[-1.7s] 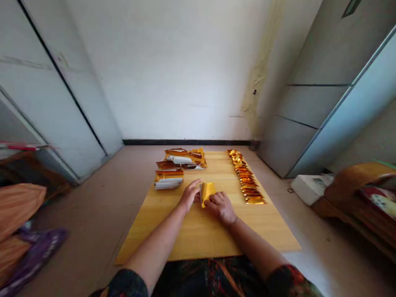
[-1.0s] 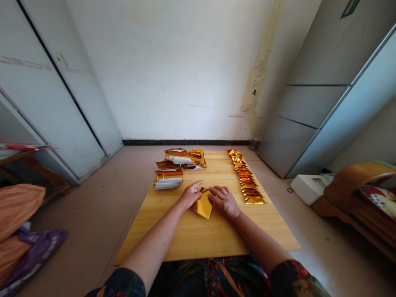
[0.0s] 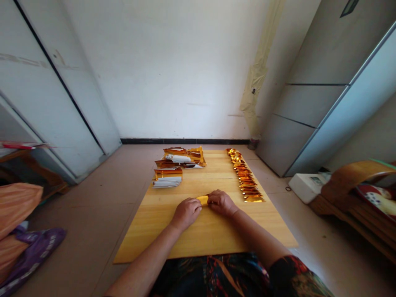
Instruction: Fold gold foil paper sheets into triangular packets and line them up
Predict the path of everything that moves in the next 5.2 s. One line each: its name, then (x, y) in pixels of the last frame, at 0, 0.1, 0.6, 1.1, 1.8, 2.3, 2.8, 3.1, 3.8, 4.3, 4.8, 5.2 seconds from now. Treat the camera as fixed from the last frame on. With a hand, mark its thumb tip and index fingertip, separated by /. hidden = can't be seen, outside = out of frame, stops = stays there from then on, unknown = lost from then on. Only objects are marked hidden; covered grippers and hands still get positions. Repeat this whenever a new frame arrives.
left hand: (199, 207)/(203, 209) (199, 207)/(202, 208) (194, 200)/(198, 190) (194, 197)/(195, 190) (195, 198)/(198, 195) (196, 198)/(197, 198) (196, 198)/(197, 200) (199, 201)/(200, 203) (197, 209)/(203, 206) (201, 201)/(207, 198) (200, 201)/(205, 198) (197, 201)/(203, 198)
right hand: (210, 203)/(208, 205) (210, 203)/(209, 205) (212, 193)/(210, 188) (213, 195)/(211, 189) (213, 195)/(211, 196) (213, 196)/(212, 198) (213, 196)/(212, 198) (213, 196)/(212, 198) (215, 197)/(212, 199) (212, 193)/(208, 191) (211, 195)/(210, 194) (203, 196)/(208, 193)

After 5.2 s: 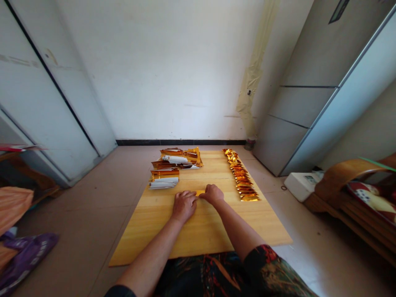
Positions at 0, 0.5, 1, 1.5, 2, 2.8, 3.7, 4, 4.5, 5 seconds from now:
right hand: (200, 196)/(206, 193) (205, 198)/(207, 194) (214, 198)/(213, 195) (214, 195)/(214, 185) (212, 196)/(211, 188) (213, 195)/(209, 191) (213, 193)/(211, 195) (211, 194)/(208, 195) (209, 197)/(203, 188) (210, 196)/(208, 190)

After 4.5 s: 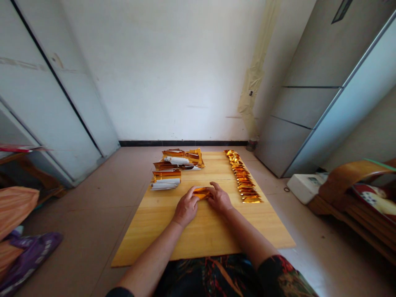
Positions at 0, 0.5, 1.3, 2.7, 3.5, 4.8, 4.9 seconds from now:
left hand: (194, 202)/(200, 202) (195, 202)/(201, 197) (196, 200)/(199, 197) (200, 196)/(199, 194) (197, 197)/(199, 196) (196, 192)/(193, 194) (196, 192)/(193, 194)
right hand: (211, 199)/(205, 190) (212, 198)/(210, 191) (209, 197)/(208, 195) (207, 191)/(209, 192) (207, 196)/(205, 197) (210, 190)/(213, 190) (210, 190)/(213, 190)

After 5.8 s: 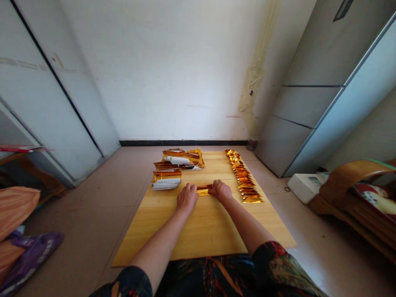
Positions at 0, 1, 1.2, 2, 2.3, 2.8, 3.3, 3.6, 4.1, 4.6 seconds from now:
left hand: (196, 192)/(195, 190) (197, 200)/(201, 199) (197, 199)/(200, 199) (196, 200)/(200, 200) stops
right hand: (210, 190)/(213, 187) (206, 192)/(209, 188) (201, 194)/(209, 186) (212, 194)/(214, 190) (216, 192)/(218, 189) (208, 191)/(205, 191) (199, 195)/(204, 188) (201, 195)/(205, 188) (214, 193)/(213, 191) (204, 191)/(204, 191)

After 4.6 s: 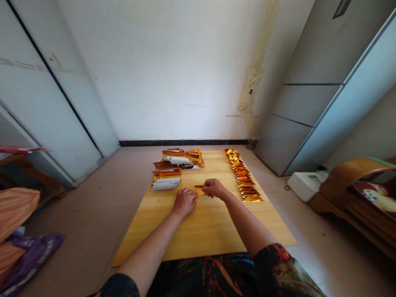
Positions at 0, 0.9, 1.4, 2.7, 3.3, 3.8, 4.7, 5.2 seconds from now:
gold foil paper sheet with white back: (200, 190) (200, 191) (201, 190) (201, 191) (202, 191) (204, 194) (204, 195) (205, 198)
right hand: (205, 190)/(204, 191) (207, 194)/(205, 193) (207, 194)/(205, 194) (209, 190)/(207, 188) (213, 188)/(211, 188) (210, 193)/(210, 190) (214, 200)/(211, 199) (216, 209)/(214, 206)

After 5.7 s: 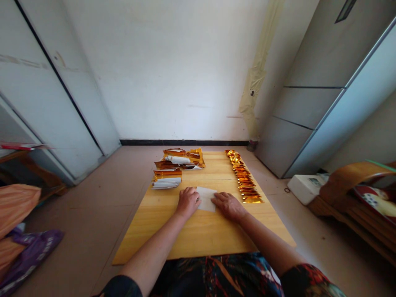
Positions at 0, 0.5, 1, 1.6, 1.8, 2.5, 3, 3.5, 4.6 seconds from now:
right hand: (218, 206)/(211, 202) (217, 197)/(209, 196) (211, 193)/(207, 194) (207, 197)/(208, 195) (215, 197)/(215, 195) (209, 192)/(206, 186) (206, 199)/(203, 195) (204, 203)/(202, 196) (217, 198)/(211, 194)

